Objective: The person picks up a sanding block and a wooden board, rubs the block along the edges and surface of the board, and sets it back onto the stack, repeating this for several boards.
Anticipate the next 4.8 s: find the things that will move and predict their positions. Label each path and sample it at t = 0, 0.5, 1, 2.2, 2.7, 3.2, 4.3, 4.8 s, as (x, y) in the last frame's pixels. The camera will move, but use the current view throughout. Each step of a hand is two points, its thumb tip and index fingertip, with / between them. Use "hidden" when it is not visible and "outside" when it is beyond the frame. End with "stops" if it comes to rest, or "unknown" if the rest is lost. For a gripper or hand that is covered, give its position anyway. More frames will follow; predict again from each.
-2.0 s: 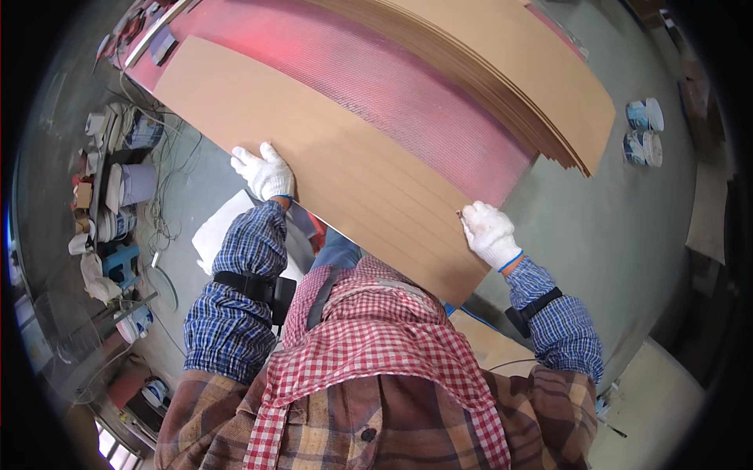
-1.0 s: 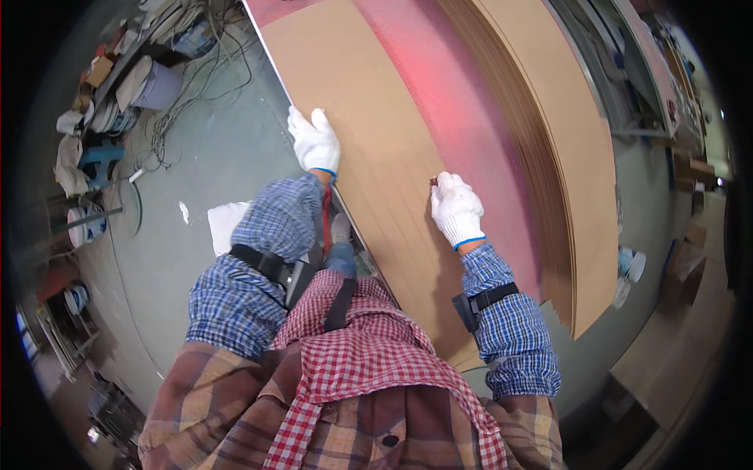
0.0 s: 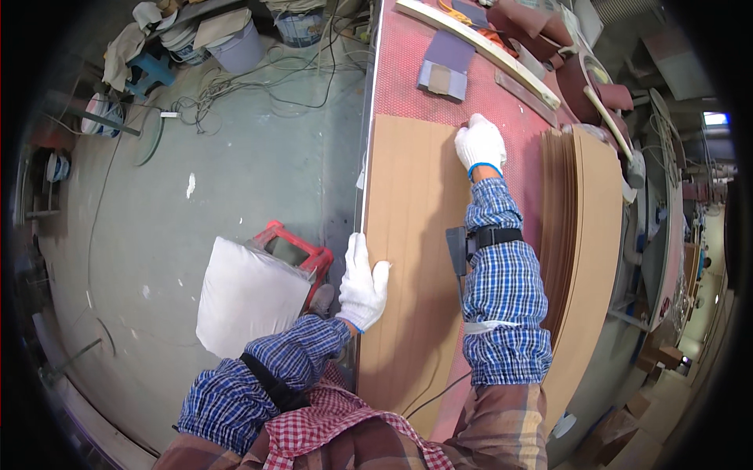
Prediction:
small reddish-brown sanding block: (464, 128) (458, 125) (457, 128) (418, 401) (393, 426) (383, 445) (386, 444) (403, 359)
left hand: (384, 266)/(355, 236) (388, 262)/(360, 233) (392, 260)/(365, 230) (374, 291)/(350, 257) (351, 309)/(335, 280) (343, 281)/(329, 252) (344, 291)/(333, 262) (354, 301)/(335, 273)
right hand: (464, 128)/(470, 128) (452, 111)/(460, 116) (455, 119)/(464, 122) (415, 403)/(420, 404) (390, 429)/(396, 432) (382, 447)/(385, 451) (384, 446)/(387, 448) (403, 364)/(407, 361)

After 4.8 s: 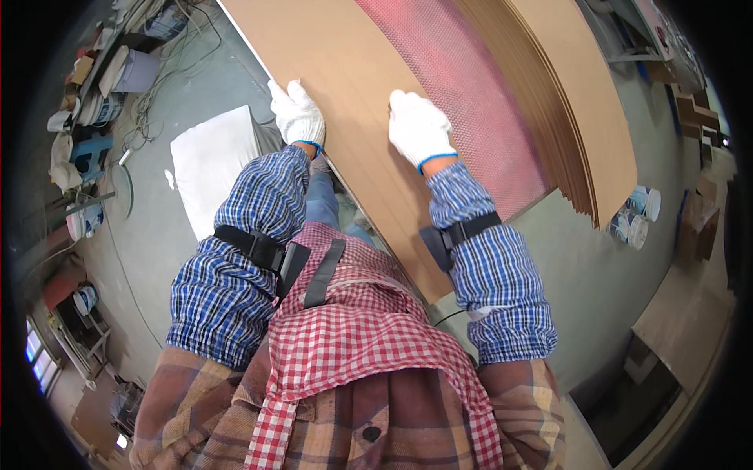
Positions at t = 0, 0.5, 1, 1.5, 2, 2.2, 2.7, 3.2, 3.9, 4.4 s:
small reddish-brown sanding block: (392, 109) (470, 265) (463, 276) (447, 236) (412, 144) (402, 124) (384, 66) (359, 3) outside (348, 7)
left hand: (295, 82)/(271, 83) (284, 78)/(262, 81) (279, 74)/(265, 74) (290, 82)/(268, 84) (335, 109)/(298, 100) (346, 142)/(315, 125) (305, 47)/(275, 42) (359, 114)/(322, 96) (362, 102)/(326, 88) (362, 97)/(327, 82)
right hand: (396, 114)/(399, 109) (471, 270)/(478, 270) (463, 281)/(470, 282) (447, 242)/(452, 242) (414, 151)/(421, 149) (404, 130)/(411, 127) (383, 71)/(394, 68) (360, 3)/(368, 1) outside (347, 10)/(363, 9)

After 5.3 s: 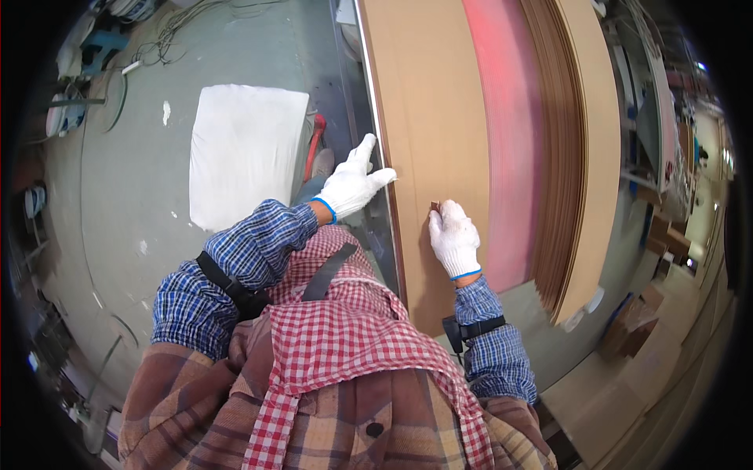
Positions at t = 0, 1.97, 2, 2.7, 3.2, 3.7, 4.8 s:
small reddish-brown sanding block: (435, 208) (426, 274) (426, 268) (426, 88) hidden hidden (494, 224)
long thin wooden board: (435, 135) (435, 135) (435, 135) (435, 135) (435, 135) (435, 135) (463, 158)
left hand: (392, 175)/(366, 138) (394, 181)/(382, 173) (392, 185)/(380, 176) (418, 296)/(391, 266) (433, 328)/(401, 304) (432, 268)/(415, 266) (426, 208)/(411, 220)
right hand: (434, 213)/(442, 213) (427, 282)/(432, 284) (426, 274)/(432, 275) (426, 94)/(432, 95) outside (499, 101)/(498, 104) (494, 226)/(499, 225)

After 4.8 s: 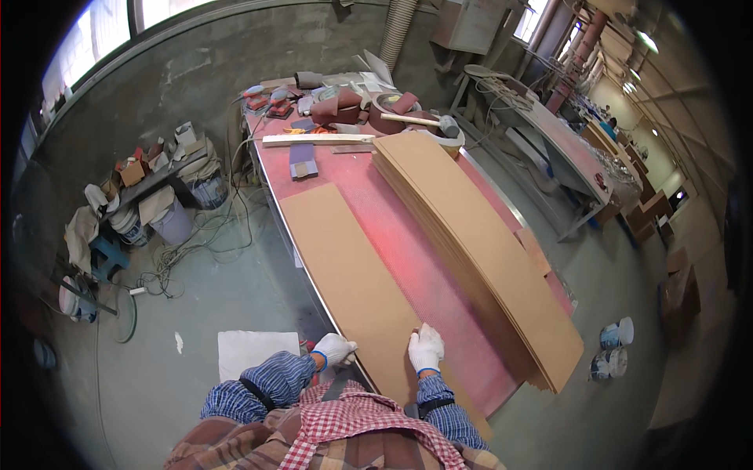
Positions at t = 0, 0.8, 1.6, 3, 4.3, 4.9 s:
small reddish-brown sanding block: (415, 333) (472, 395) outside (489, 460) (488, 442) hidden
long thin wooden board: (367, 305) (385, 307) (481, 262) (472, 252) stops
long thin wooden board: hidden (338, 299) (338, 299) (397, 351) (403, 330) (367, 299)
left hand: (356, 345)/(353, 356) (369, 331)/(373, 330) (462, 269)/(456, 280) (366, 323)/(374, 307) (426, 304)/(408, 296) (428, 325)/(413, 322)
right hand: (415, 333)/(421, 331) (477, 391)/(473, 395) outside (505, 452)/(505, 445) (499, 435)/(497, 435) (475, 450)/(468, 453)

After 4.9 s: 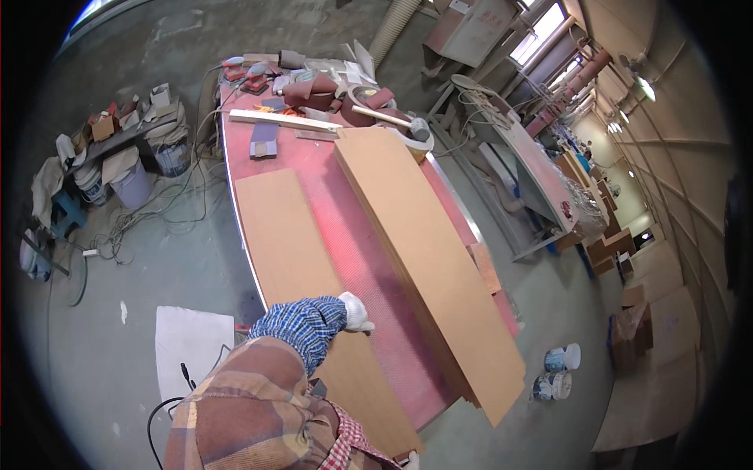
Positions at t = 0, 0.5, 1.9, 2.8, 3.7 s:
small reddish-brown sanding block: hidden hidden (473, 398) (410, 459) (412, 458)
long thin wooden board: (315, 294) (306, 297) (437, 271) (470, 292) (470, 292)
left hand: (373, 331)/(359, 324) (339, 306)/(342, 289) (394, 227)/(386, 233) (303, 337)/(298, 322) (291, 328)/(269, 312)
right hand: (410, 454)/(403, 455) (410, 454)/(402, 454) (481, 392)/(475, 396) (418, 452)/(416, 455) (417, 450)/(418, 451)

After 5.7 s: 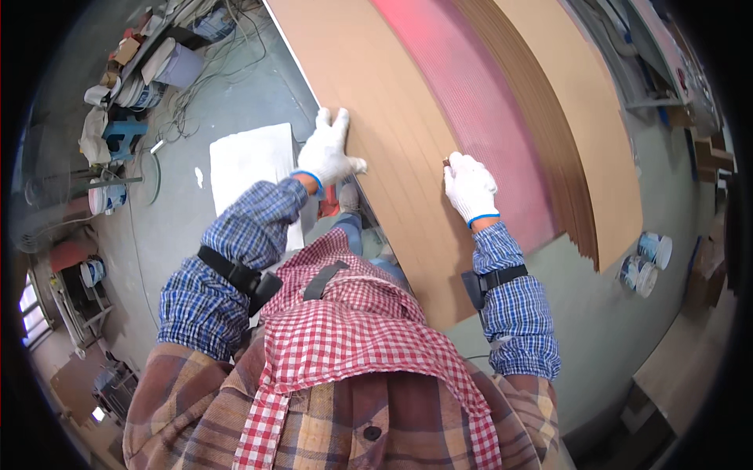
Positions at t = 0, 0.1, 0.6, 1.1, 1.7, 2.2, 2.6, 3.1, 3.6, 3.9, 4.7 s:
small reddish-brown sanding block: (447, 163) (444, 147) (425, 62) outside outside outside outside (403, 40) (464, 192) (479, 266) (477, 306)
left hand: (361, 167)/(340, 112) (369, 176)/(349, 121) (399, 229)/(393, 172) (411, 255)/(405, 201) (419, 247)/(412, 198) (417, 245)/(412, 196) (417, 242)/(412, 188) (410, 236)/(398, 177) (389, 211)/(375, 149) (371, 196)/(355, 137) (356, 181)/(336, 122)
right hand: (447, 169)/(453, 167) (443, 149)/(450, 148) (424, 64)/(433, 64) outside outside outside outside (401, 38)/(413, 39) (465, 198)/(474, 195) (478, 274)/(484, 272) (476, 311)/(482, 311)

